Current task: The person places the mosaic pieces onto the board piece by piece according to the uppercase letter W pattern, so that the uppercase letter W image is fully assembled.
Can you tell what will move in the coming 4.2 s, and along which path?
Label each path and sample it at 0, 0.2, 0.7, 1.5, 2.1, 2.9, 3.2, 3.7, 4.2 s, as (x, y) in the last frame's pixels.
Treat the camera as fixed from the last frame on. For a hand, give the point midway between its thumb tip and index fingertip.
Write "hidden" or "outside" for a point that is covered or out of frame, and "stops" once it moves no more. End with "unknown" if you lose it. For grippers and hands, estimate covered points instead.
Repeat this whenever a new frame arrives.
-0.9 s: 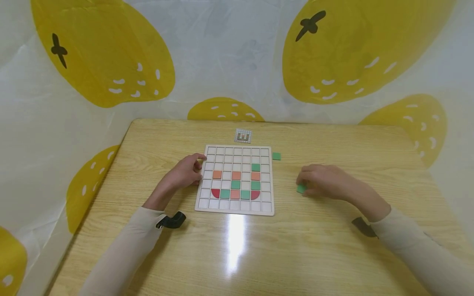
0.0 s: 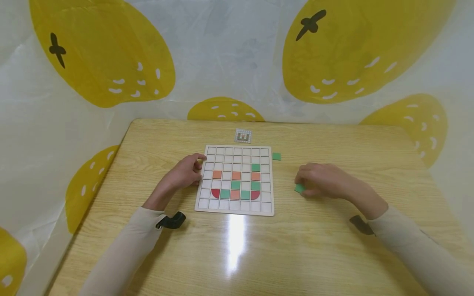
green square mosaic tile: (299, 188) (298, 187) (291, 180) (272, 175) (260, 173) (240, 172) (233, 173) (224, 178) (217, 183)
right hand: (306, 191) (305, 189) (298, 183) (279, 178) (266, 175) (246, 174) (239, 176) (229, 179) (223, 184)

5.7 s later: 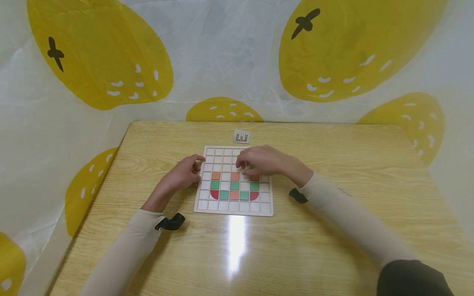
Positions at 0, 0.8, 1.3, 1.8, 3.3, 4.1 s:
right hand: (245, 171) (269, 157) (279, 156) (282, 158) stops

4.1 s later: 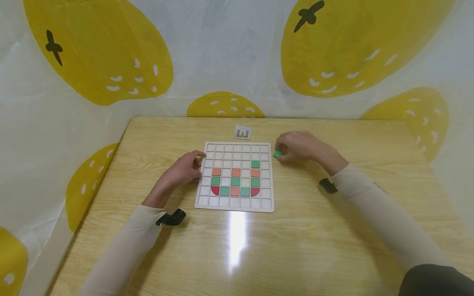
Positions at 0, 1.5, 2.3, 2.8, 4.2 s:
green square mosaic tile: (277, 154) (254, 154) (237, 155) (227, 158) (218, 162)
right hand: (284, 157) (259, 156) (243, 157) (231, 160) (222, 164)

